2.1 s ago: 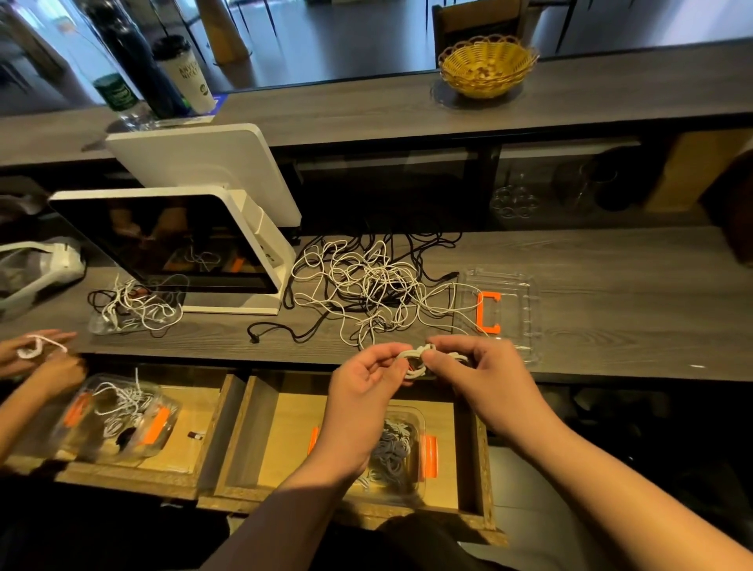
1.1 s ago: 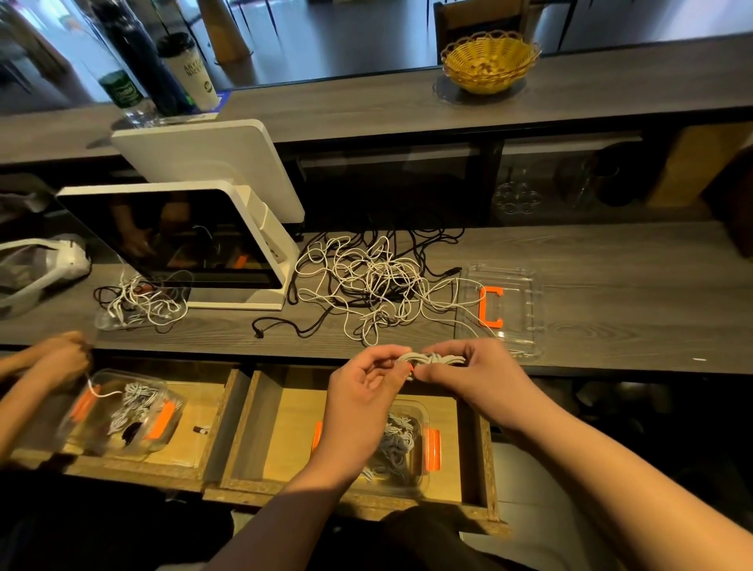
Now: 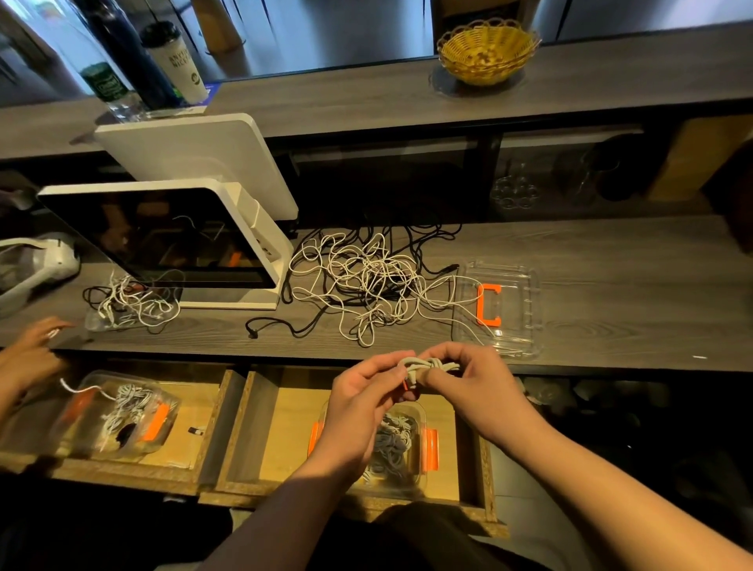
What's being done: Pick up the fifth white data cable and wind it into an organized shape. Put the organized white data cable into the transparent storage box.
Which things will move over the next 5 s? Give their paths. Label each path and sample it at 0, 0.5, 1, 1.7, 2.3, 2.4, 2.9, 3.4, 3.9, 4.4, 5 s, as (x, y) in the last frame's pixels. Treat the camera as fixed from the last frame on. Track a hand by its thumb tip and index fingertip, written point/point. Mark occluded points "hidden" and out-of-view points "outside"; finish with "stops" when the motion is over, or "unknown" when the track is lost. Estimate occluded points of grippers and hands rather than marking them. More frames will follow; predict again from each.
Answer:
white data cable: (426, 369) (427, 370) (430, 378) (407, 415) (379, 431) (390, 430) (390, 430) (390, 430) (390, 430) (390, 430) hidden
white data cable: hidden hidden hidden hidden hidden hidden hidden (435, 304) (432, 324) (419, 338) (416, 321)
left hand: (403, 373)/(412, 356) (407, 364)/(408, 373) (411, 366)/(405, 404) (390, 406)/(396, 396) (354, 422)/(351, 417) (345, 420)/(347, 422) (391, 373)/(397, 376) (426, 333)/(437, 316) (435, 323)/(430, 329) (393, 325)/(396, 340) (404, 329)/(420, 323)
right hand: (414, 372)/(409, 365) (414, 371)/(413, 365) (427, 376)/(425, 376) (402, 407)/(401, 409) (390, 425)/(391, 413) (396, 430)/(400, 415) (426, 373)/(430, 385) (445, 322)/(445, 318) (433, 333)/(434, 331) (451, 337)/(447, 353) (434, 326)/(425, 301)

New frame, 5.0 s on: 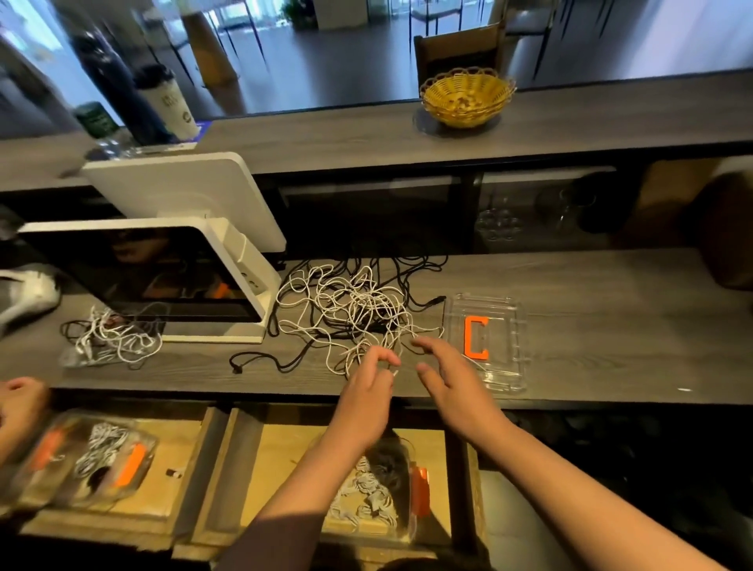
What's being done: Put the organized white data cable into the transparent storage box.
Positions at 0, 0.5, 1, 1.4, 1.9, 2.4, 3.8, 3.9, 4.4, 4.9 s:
white data cable: (398, 359) (379, 350) (387, 362) (371, 359) (349, 386) (360, 384) (385, 401) (388, 400) (368, 397) (326, 375)
left hand: (385, 368)/(402, 362) (321, 345)/(323, 379) (369, 341)/(367, 366) (343, 330)/(348, 365) (340, 343)/(349, 363) (351, 342)/(374, 340) (407, 417)/(409, 455) (400, 420)/(409, 458) (361, 385)/(387, 379) (293, 338)/(327, 323)
right hand: (417, 363)/(408, 337) (426, 346)/(426, 365) (406, 359)/(400, 375) (383, 375)/(380, 399) (371, 398)/(371, 426) (362, 404)/(365, 436) (395, 378)/(412, 373) (404, 369)/(413, 367) (420, 378)/(439, 389) (375, 407)/(380, 421)

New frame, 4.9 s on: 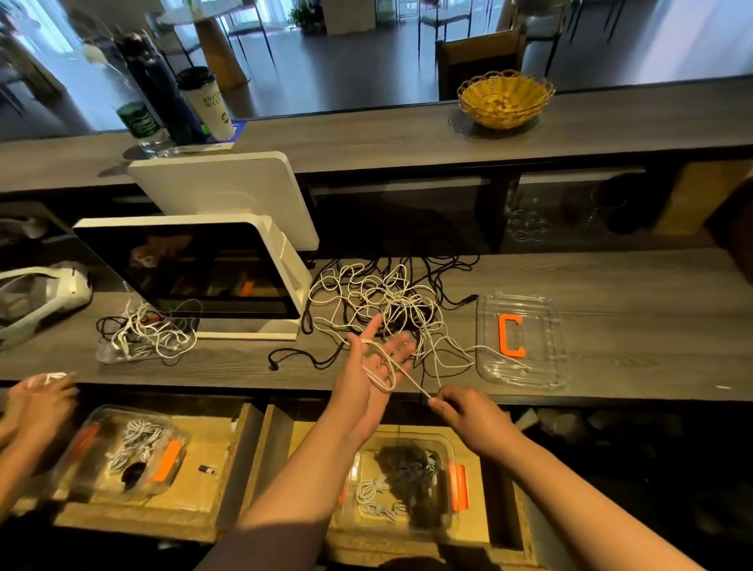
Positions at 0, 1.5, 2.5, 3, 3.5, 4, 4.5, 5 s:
white data cable: (382, 367) (390, 371) (321, 327) (309, 322) (322, 326) (369, 372) (364, 383) (359, 362)
left hand: (355, 330)/(384, 317) (403, 381)/(396, 410) (297, 306)/(325, 295) (284, 307)/(308, 292) (322, 292)/(342, 291) (383, 337)/(396, 393) (383, 371)/(409, 390) (348, 324)/(377, 319)
right hand: (429, 400)/(434, 414) (398, 349)/(405, 343) (464, 268)/(463, 276) (430, 342)/(425, 355) (394, 356)/(389, 359) (384, 317)/(383, 321) (395, 326)/(404, 336) (401, 365)/(402, 376)

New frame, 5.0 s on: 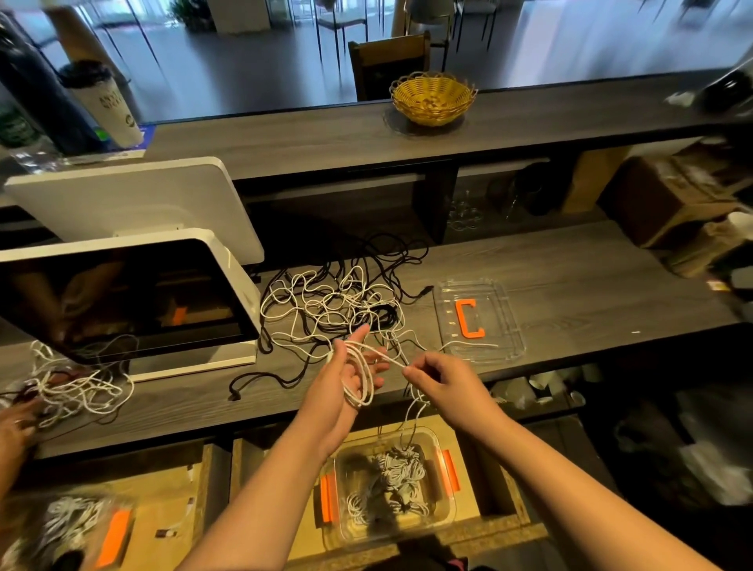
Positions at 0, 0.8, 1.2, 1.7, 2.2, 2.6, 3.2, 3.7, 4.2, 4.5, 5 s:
white data cable: (359, 374) (322, 373) (364, 389) (388, 413) (344, 368) (318, 367) (330, 360) (392, 412) (368, 406) (348, 390) (320, 395)
left hand: (340, 337)/(368, 326) (294, 344)/(317, 332) (364, 351)/(384, 355) (416, 410)/(395, 437) (324, 332)/(356, 323) (289, 345)/(315, 328) (334, 336)/(356, 345) (400, 364)/(408, 401) (375, 368)/(403, 382) (333, 357)/(364, 349) (296, 377)/(317, 361)
right hand: (403, 369)/(406, 379) (370, 416)/(375, 427) (366, 385)/(363, 395) (376, 379)/(403, 380) (385, 372)/(396, 386) (377, 397)/(382, 405) (377, 392)/(376, 403) (390, 372)/(397, 380) (408, 375)/(410, 384) (404, 396)/(403, 405) (396, 433)/(385, 435)

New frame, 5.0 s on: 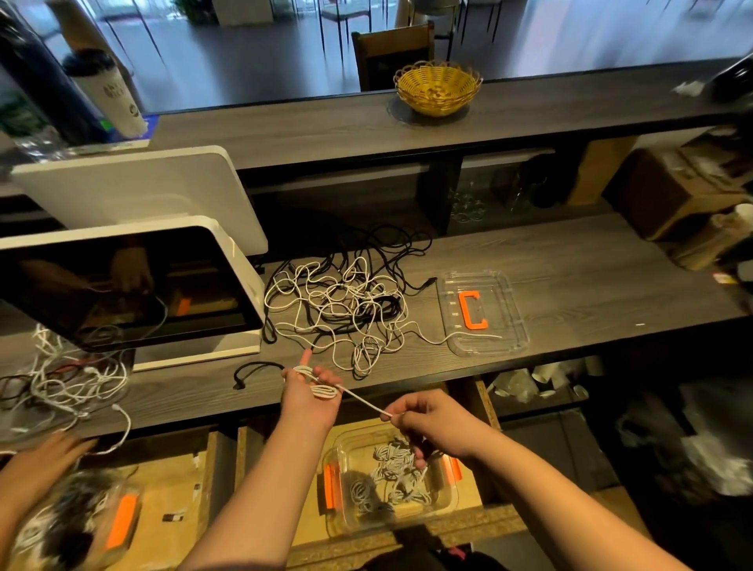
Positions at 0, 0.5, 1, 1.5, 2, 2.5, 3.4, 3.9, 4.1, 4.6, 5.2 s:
white data cable: (318, 383) (336, 375) (423, 412) (363, 365) (360, 361) (407, 335) (475, 400) (443, 370) (454, 361) (459, 349) (455, 386)
left hand: (293, 365)/(315, 350) (340, 352)/(357, 360) (443, 401)/(461, 420) (335, 339)/(363, 327) (329, 338)/(355, 319) (374, 306)/(404, 287) (484, 333)/(493, 378) (445, 335)/(466, 336) (439, 323)/(465, 309) (443, 317)/(468, 315) (442, 347)/(452, 362)
right hand: (393, 419)/(382, 421) (400, 405)/(390, 399) (434, 360)/(430, 344) (448, 359)/(443, 371) (450, 384)/(453, 399) (448, 345)/(441, 369) (463, 363)/(474, 360) (470, 335)/(475, 348) (465, 345)/(453, 371) (456, 383)/(461, 393) (463, 412)/(468, 414)

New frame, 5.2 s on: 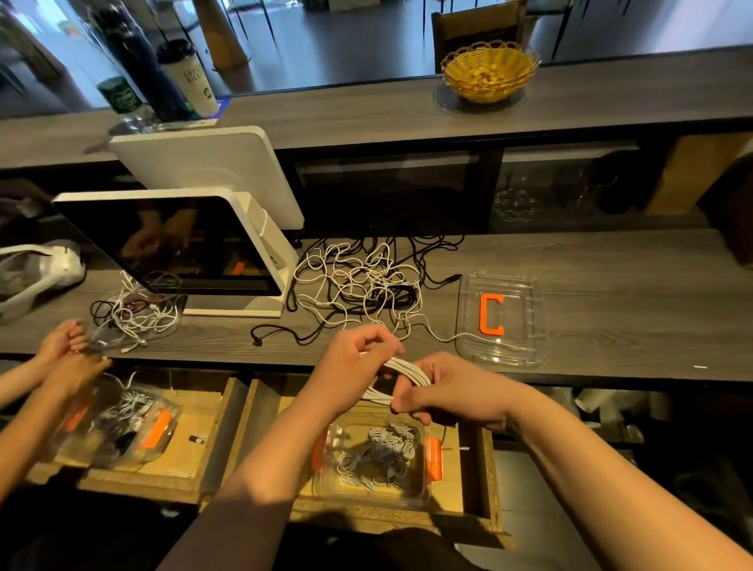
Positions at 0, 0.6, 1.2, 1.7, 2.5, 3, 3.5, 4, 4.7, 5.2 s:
white data cable: (397, 379) (390, 354) (385, 364) (408, 377) (394, 350) (420, 385) (395, 330) (388, 349) (418, 338) (376, 333)
left hand: (397, 340)/(403, 356) (372, 314)/(375, 363) (388, 333)/(380, 382) (389, 327)/(398, 404) (397, 357)/(390, 367) (418, 390)/(420, 390) (382, 347)/(391, 342) (381, 357)/(383, 359) (403, 357)/(411, 347) (363, 340)/(368, 344)
right hand: (394, 405)/(396, 408) (397, 364)/(391, 381) (387, 357)/(381, 366) (402, 364)/(394, 366) (405, 379)/(420, 399) (416, 356)/(423, 356) (410, 351)/(415, 365) (405, 366)/(407, 381) (437, 346)/(428, 358) (406, 384)/(404, 385)

